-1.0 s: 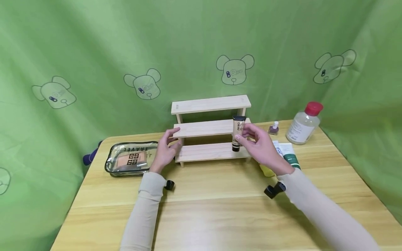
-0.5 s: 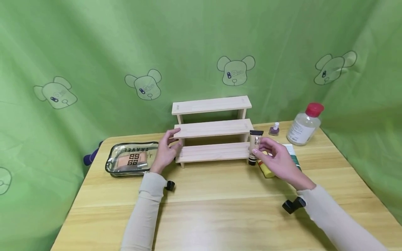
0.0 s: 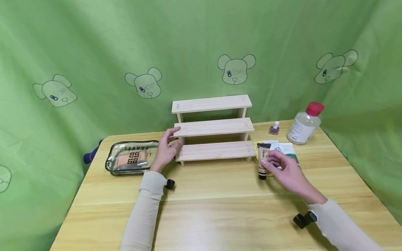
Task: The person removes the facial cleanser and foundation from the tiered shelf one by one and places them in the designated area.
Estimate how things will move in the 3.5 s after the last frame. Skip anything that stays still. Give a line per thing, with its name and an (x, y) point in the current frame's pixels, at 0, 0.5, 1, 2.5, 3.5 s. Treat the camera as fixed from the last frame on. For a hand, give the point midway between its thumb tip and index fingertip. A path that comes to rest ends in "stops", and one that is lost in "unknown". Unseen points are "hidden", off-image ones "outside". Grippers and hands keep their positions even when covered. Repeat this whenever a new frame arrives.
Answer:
beige foundation tube with black cap: (263, 161) (267, 172) (268, 183) (276, 193) (279, 193)
right hand: (271, 159) (275, 169) (276, 179) (285, 184) (286, 184)

